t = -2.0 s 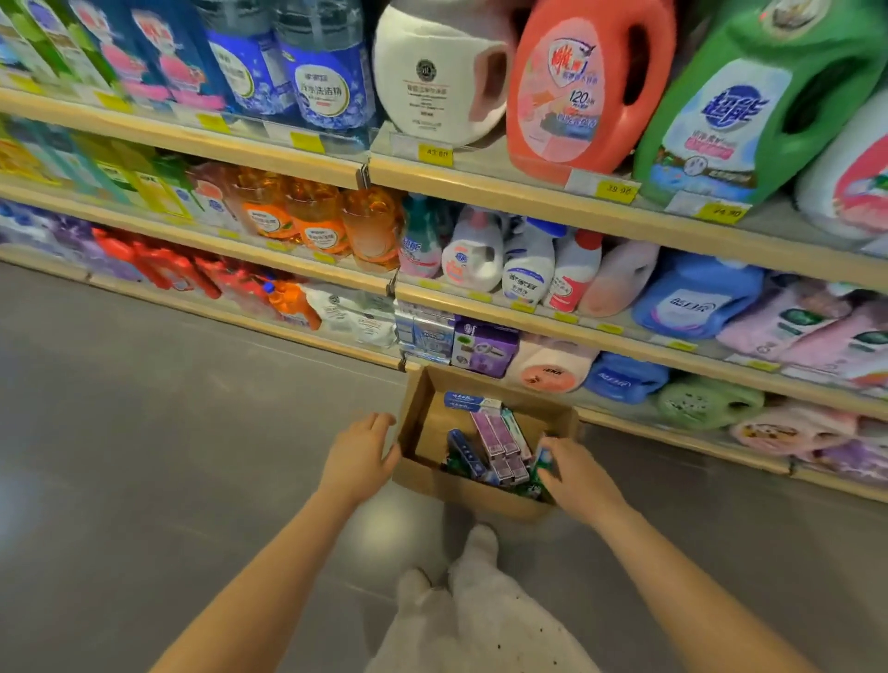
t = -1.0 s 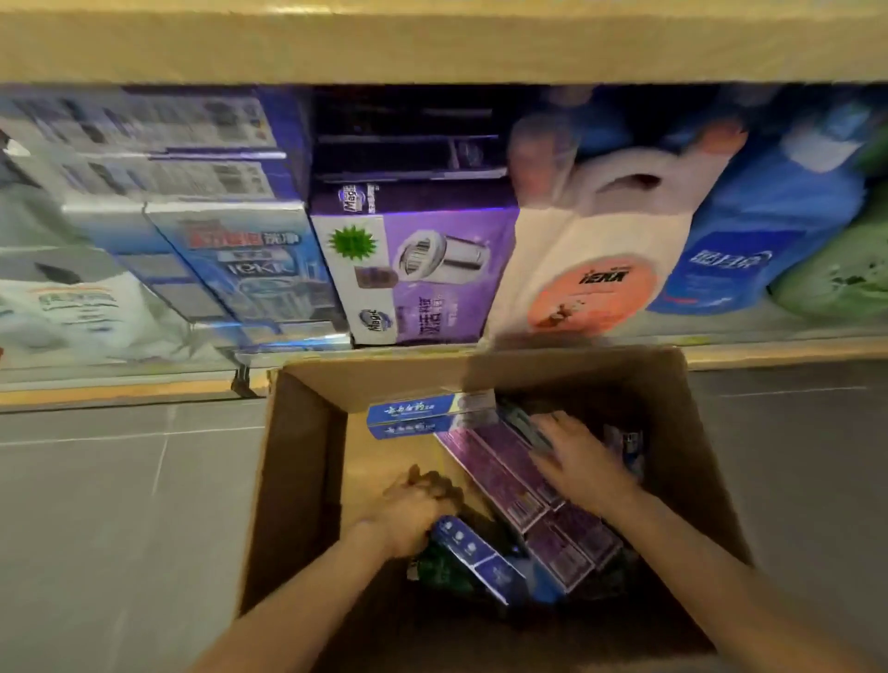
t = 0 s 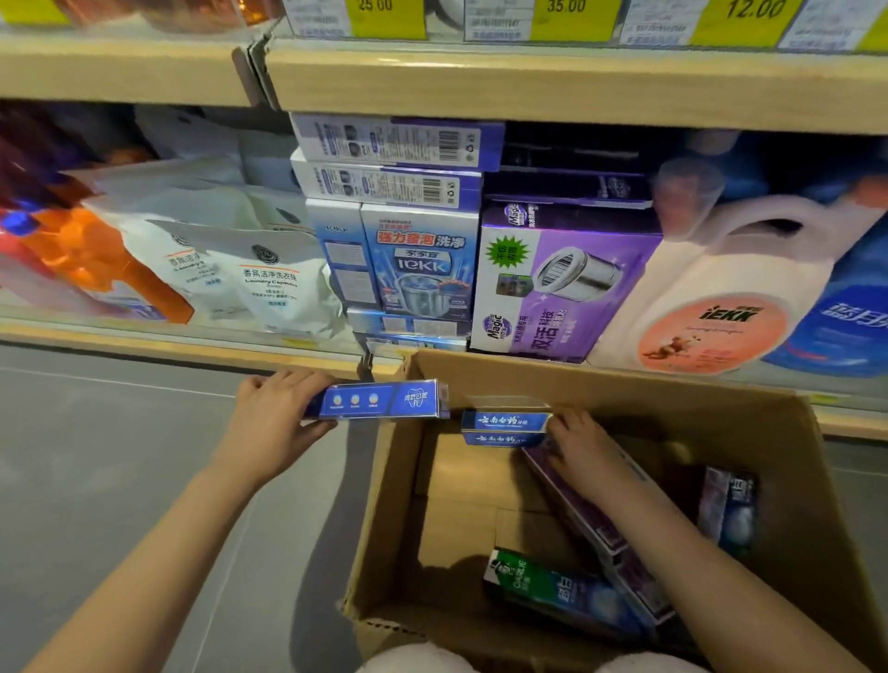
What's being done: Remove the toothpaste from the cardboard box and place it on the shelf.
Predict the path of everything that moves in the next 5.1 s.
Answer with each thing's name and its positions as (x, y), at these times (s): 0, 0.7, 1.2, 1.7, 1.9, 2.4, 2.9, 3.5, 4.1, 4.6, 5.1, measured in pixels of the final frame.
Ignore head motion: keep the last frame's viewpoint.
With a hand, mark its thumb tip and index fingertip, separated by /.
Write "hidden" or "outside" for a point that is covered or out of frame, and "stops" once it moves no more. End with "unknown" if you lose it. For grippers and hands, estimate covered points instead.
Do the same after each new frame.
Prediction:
blue toothpaste box: (377, 401) (400, 379) (473, 353) hidden hidden hidden hidden hidden hidden hidden hidden
blue toothpaste box: (511, 427) (513, 435) (623, 394) hidden hidden hidden hidden hidden hidden hidden hidden
left hand: (331, 427)/(332, 393) (361, 405)/(357, 371) (409, 369)/(404, 335) (622, 54)/(582, 28) unknown
right hand: (553, 451)/(548, 422) (558, 442)/(546, 411) (680, 422)/(664, 384) unknown

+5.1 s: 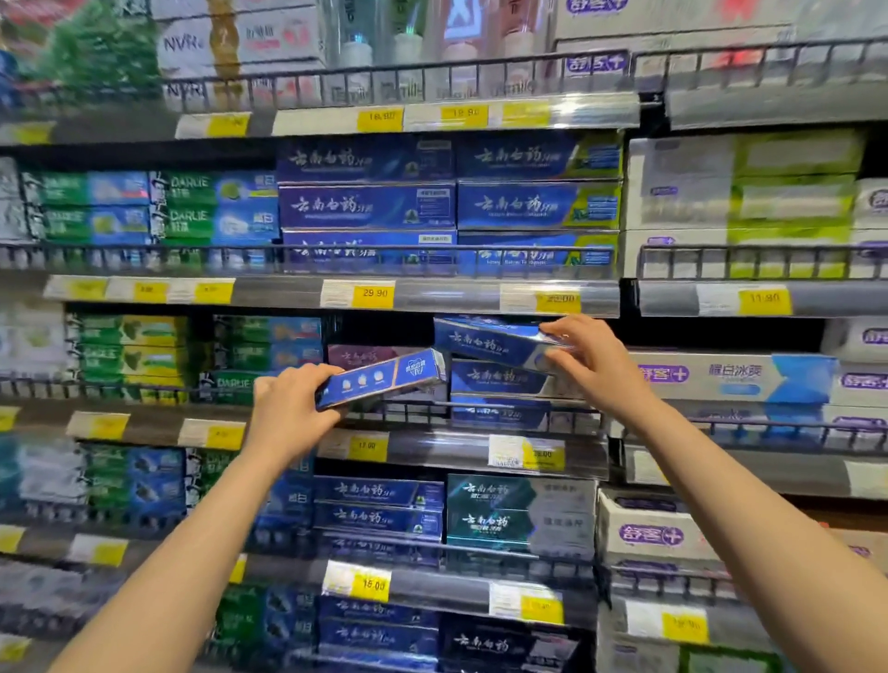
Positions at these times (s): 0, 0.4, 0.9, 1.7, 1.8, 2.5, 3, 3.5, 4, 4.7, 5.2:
blue toothpaste box: (380, 379) (381, 373) (367, 370) (388, 371) (391, 373) (477, 386) (503, 405) (514, 421) (529, 424) (587, 371) (548, 371)
blue toothpaste box: (505, 346) (495, 348) (493, 348) (514, 374) (516, 374) (504, 376) (494, 377) stops
left hand: (334, 410)/(343, 371) (339, 398)/(345, 363) (333, 396)/(332, 362) (349, 391)/(356, 362) (352, 390)/(360, 364) (433, 396)/(432, 354) (443, 399)/(450, 405) (460, 442)/(463, 397) (492, 432)/(496, 399) (502, 393)/(497, 355) (475, 379)/(462, 339)
right hand: (545, 349)/(538, 329) (546, 352)/(537, 329) (530, 359)/(529, 329) (505, 375)/(515, 354) (498, 376)/(512, 359) (533, 400)/(542, 369) (564, 422)/(573, 388) (577, 447)/(582, 401) (588, 462)/(572, 396) (641, 414)/(629, 355) (612, 401)/(592, 346)

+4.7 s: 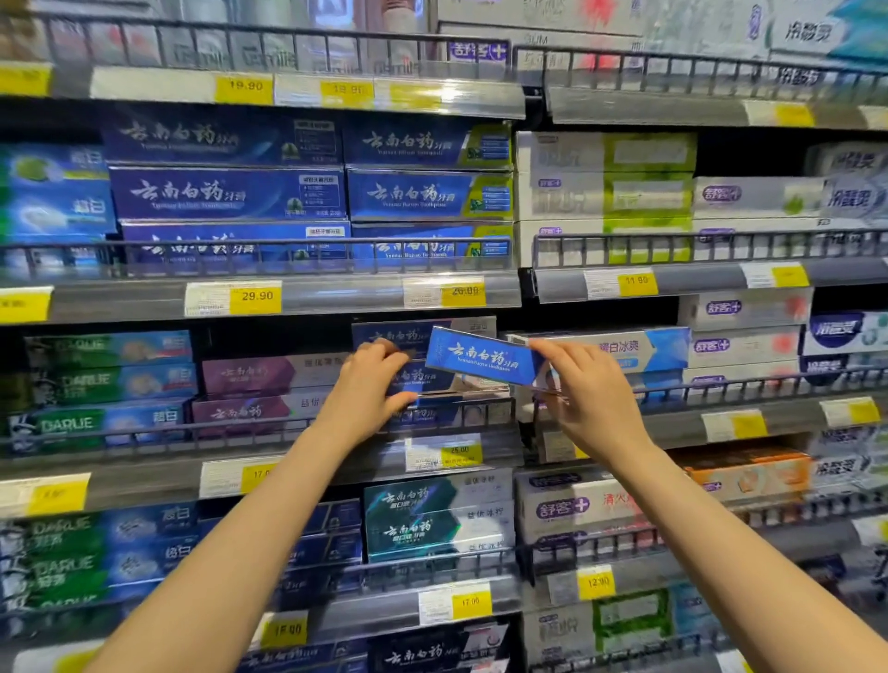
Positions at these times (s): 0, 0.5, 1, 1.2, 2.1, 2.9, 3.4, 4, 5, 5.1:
blue toothpaste box: (497, 361) (460, 365) (426, 357) (429, 346) (431, 340) (421, 339) (421, 339) hidden hidden hidden
left hand: (414, 393)/(406, 354) (386, 382)/(367, 340) (363, 360)/(363, 336) (354, 353)/(346, 330) (371, 377)/(349, 358) (370, 402)/(347, 384) (516, 557)/(505, 518) outside unknown
right hand: (548, 397)/(534, 341) (521, 387)/(499, 336) (452, 376)/(444, 331) (458, 362)/(436, 333) (449, 378)/(441, 358) (484, 432)/(490, 398) (604, 607)/(610, 561) unknown

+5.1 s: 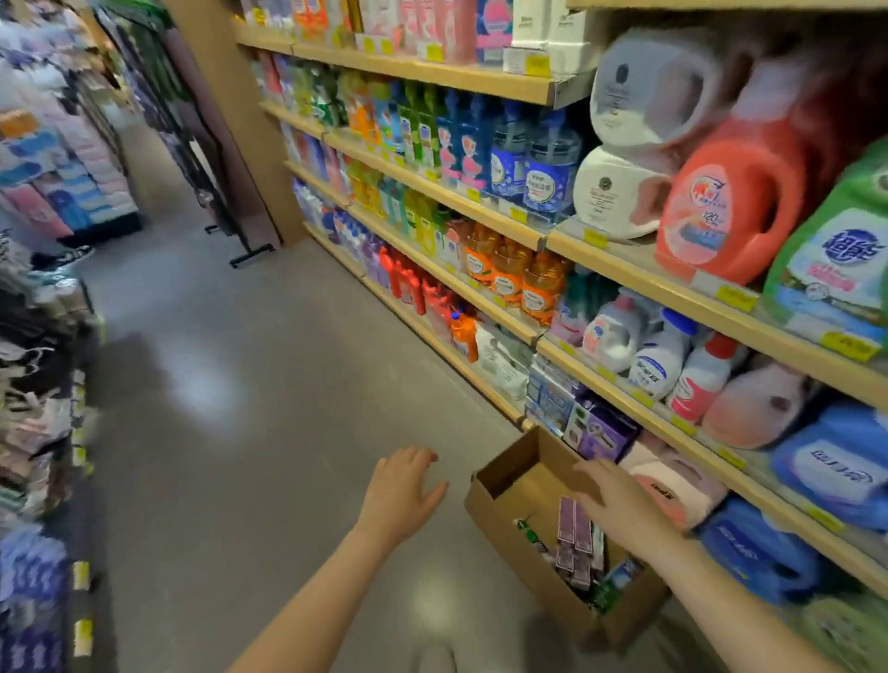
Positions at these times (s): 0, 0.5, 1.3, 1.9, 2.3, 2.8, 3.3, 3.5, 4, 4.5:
purple and white toothpaste box: (566, 520) (566, 520) (566, 520) (546, 501) (535, 490) (526, 492) (574, 415) (603, 405) (819, 538) hidden
purple and white toothpaste box: (583, 526) (583, 526) (583, 526) (583, 526) (581, 518) (586, 543) (661, 514) (713, 517) outside hidden
left hand: (449, 477)/(436, 460) (492, 438)/(494, 424) (535, 487)/(536, 484) (537, 505)/(552, 488) (532, 497)/(550, 483) (523, 503)/(538, 484) (567, 425)/(586, 406) (576, 414)/(608, 396) (813, 546)/(876, 525) unknown
right hand: (574, 487)/(567, 457) (616, 519)/(623, 509) (569, 521)/(579, 514) (554, 516)/(564, 504) (573, 503)/(582, 497) (582, 535)/(600, 524) (659, 504)/(686, 495) (688, 502)/(722, 501) outside unknown

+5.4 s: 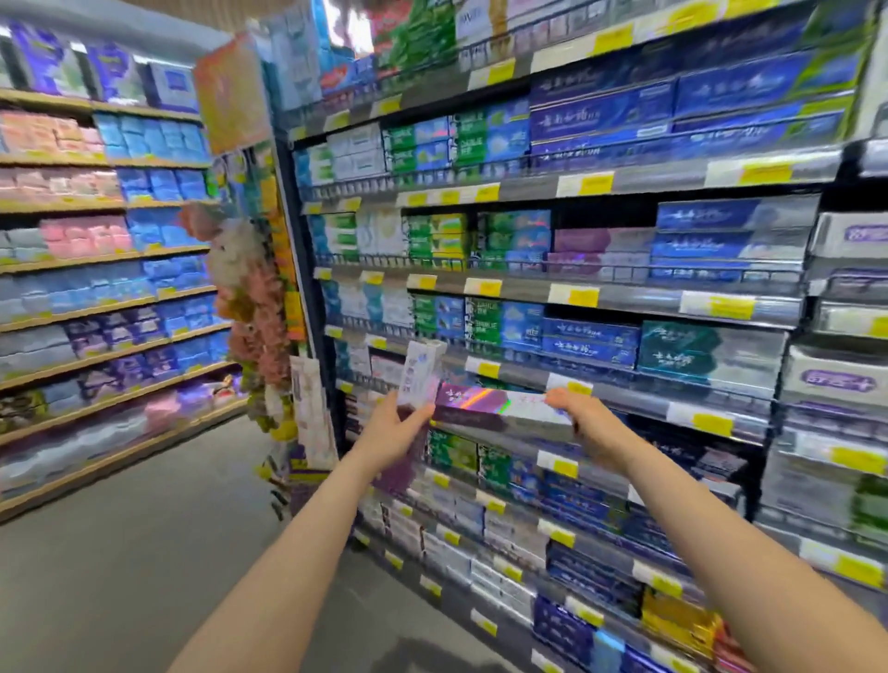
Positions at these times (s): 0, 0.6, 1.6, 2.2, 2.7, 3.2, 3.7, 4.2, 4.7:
purple and white toothpaste box: (409, 413) (436, 384) (446, 277) (450, 287) (463, 293) (465, 294) (480, 292) (529, 278) (544, 274)
purple and white toothpaste box: (505, 409) (510, 374) (545, 248) (555, 259) (576, 262) (578, 261) (549, 250) stops
left hand: (438, 396)/(414, 385) (455, 373)/(453, 372) (462, 273)/(453, 270) (465, 284)/(459, 276) (477, 291)/(474, 282) (478, 292)/(477, 282) (494, 294)/(494, 284) (503, 288)/(503, 277) (523, 277)/(523, 266)
right hand: (543, 394)/(534, 404) (534, 382)/(553, 376) (562, 236)/(592, 228) (536, 258)/(542, 251) (556, 250)/(561, 249) (557, 251)/(563, 252) (519, 281)/(520, 244) (569, 278)/(579, 260) (563, 298)/(559, 261)

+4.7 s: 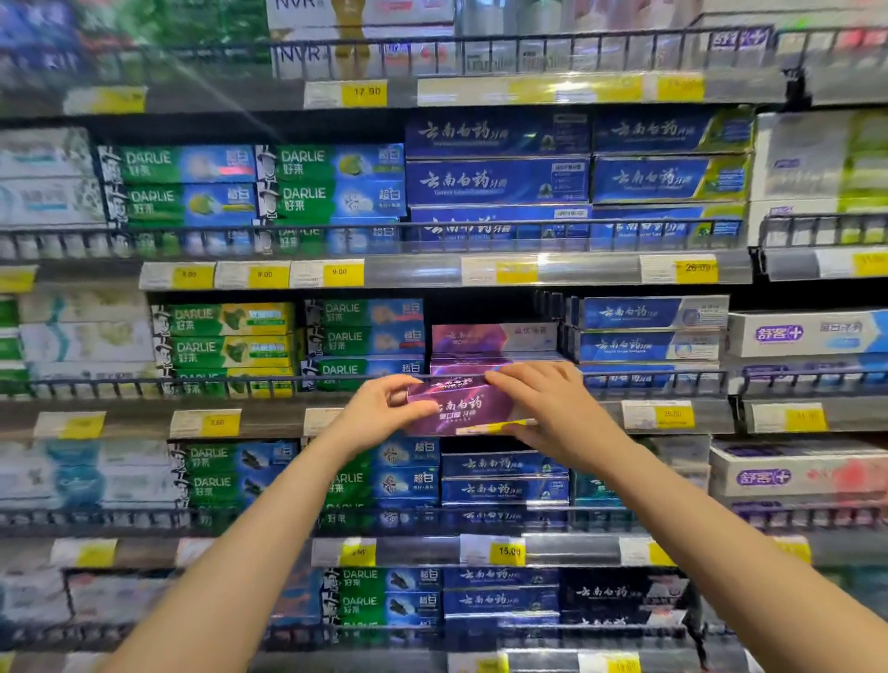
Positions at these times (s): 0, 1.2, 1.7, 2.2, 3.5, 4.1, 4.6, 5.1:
purple and white toothpaste box: (479, 404) (492, 343) (494, 342) (489, 345) hidden hidden hidden hidden
left hand: (434, 408)/(432, 390) (403, 376)/(399, 380) (406, 379)/(398, 379) (511, 456)/(503, 442) unknown
right hand: (504, 434)/(488, 378) (487, 345)/(474, 314) (486, 347)/(476, 316) (582, 458)/(574, 425) unknown

